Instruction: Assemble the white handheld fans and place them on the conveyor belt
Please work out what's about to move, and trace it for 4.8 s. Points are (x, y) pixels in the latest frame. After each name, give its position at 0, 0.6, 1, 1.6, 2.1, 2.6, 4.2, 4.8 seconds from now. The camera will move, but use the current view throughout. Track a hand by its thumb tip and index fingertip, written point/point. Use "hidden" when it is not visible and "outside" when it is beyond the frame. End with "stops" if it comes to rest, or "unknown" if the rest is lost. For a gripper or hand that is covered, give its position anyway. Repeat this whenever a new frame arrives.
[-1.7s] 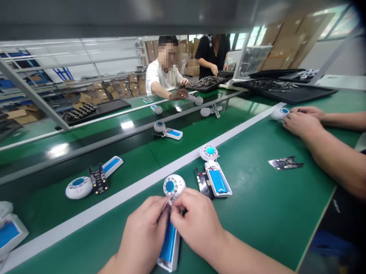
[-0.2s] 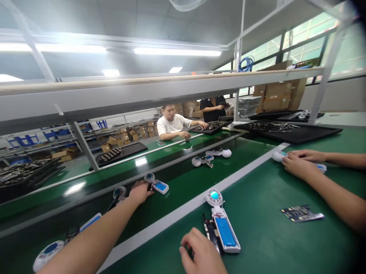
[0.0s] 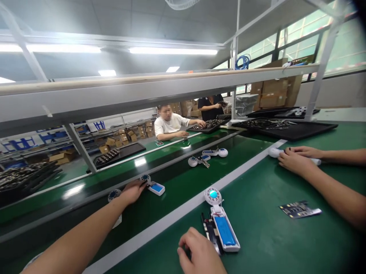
white handheld fan with blue battery: (153, 185) (161, 211) (174, 261) (169, 254) (174, 251) (176, 249) (95, 216) (95, 216)
white handheld fan with blue battery: (199, 160) (199, 160) (199, 160) (199, 160) (199, 160) (199, 160) hidden (180, 269)
left hand: (147, 185)/(145, 183) (158, 209)/(157, 208) (168, 262)/(172, 256) (169, 255)/(176, 257) (172, 259)/(181, 250) (173, 264)/(182, 247) unknown
right hand: (186, 249)/(180, 251) (188, 234)/(183, 234) (187, 248)/(180, 254) (182, 255)/(180, 259) (182, 255)/(183, 265) (183, 256)/(185, 266) (188, 240)/(183, 246) (185, 239)/(180, 246)

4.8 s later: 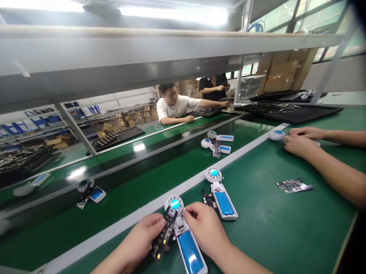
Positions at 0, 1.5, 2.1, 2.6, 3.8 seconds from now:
white handheld fan with blue battery: (184, 234) (178, 220) (178, 221) (105, 204) (105, 204)
white handheld fan with blue battery: (220, 194) (220, 194) (220, 194) (219, 194) (184, 231)
left hand: (169, 219)/(170, 232) (174, 237)/(185, 219) (162, 210)/(162, 204) (190, 191)/(185, 192) (176, 221)/(180, 217)
right hand: (186, 211)/(182, 216) (185, 230)/(187, 237) (189, 212)/(185, 211) (221, 181)/(219, 189) (188, 222)/(186, 231)

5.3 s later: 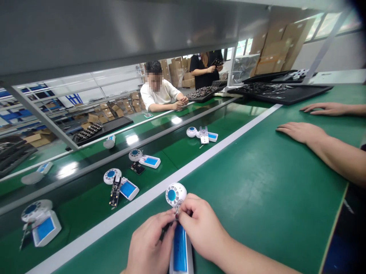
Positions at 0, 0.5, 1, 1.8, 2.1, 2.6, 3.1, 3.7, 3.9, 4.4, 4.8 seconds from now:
white handheld fan with blue battery: (180, 228) (182, 229) (185, 230) (114, 181) stops
white handheld fan with blue battery: (144, 159) (144, 159) (144, 159) (108, 194) (159, 235) (169, 241) (160, 246) (160, 256) (154, 257) (173, 249) (178, 245)
left hand: (172, 223)/(177, 219) (169, 221)/(173, 215) (170, 218)/(172, 211) (131, 200)/(129, 201) (171, 254)/(173, 258) (148, 228)/(147, 217) (151, 250)/(157, 233) (155, 237)/(158, 221) (154, 236)/(161, 222) (158, 243)/(165, 234) (157, 244)/(163, 233)
right hand: (183, 214)/(186, 224) (181, 212)/(184, 223) (180, 211)/(180, 221) (178, 200)/(177, 208) (171, 211)/(171, 220) (174, 216)/(165, 218) (172, 224)/(165, 232) (169, 229)/(165, 238) (169, 233)/(168, 241) (171, 235)/(173, 241) (170, 236)/(171, 240)

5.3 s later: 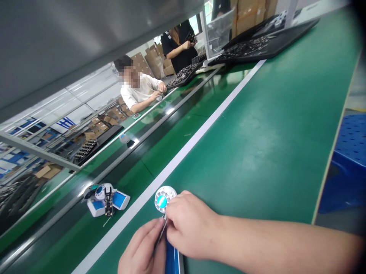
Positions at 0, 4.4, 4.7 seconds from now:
white handheld fan with blue battery: (170, 231) (178, 189) (178, 204)
left hand: (161, 237)/(165, 225) (151, 200)/(152, 177) (155, 206)/(157, 185)

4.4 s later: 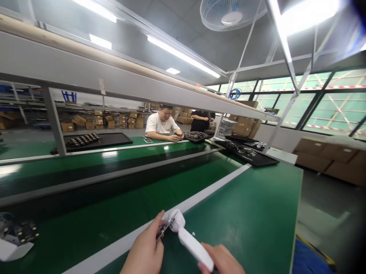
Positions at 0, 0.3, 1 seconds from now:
white handheld fan with blue battery: (189, 239) (181, 257) (182, 259)
left hand: (159, 237)/(165, 212) (160, 247)/(164, 224) (169, 244)/(174, 239)

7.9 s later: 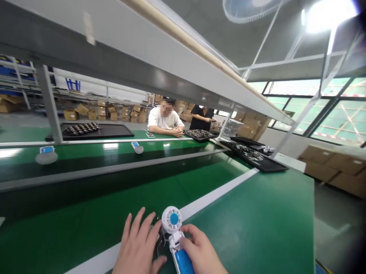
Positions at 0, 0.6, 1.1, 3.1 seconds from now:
white handheld fan with blue battery: (177, 242) (178, 261) (174, 260) hidden
left hand: (158, 249)/(162, 223) (160, 248)/(165, 236) (167, 247)/(168, 246) unknown
right hand: (181, 237)/(177, 234) (180, 247)/(174, 249) (180, 253)/(178, 259) (180, 246)/(178, 239)

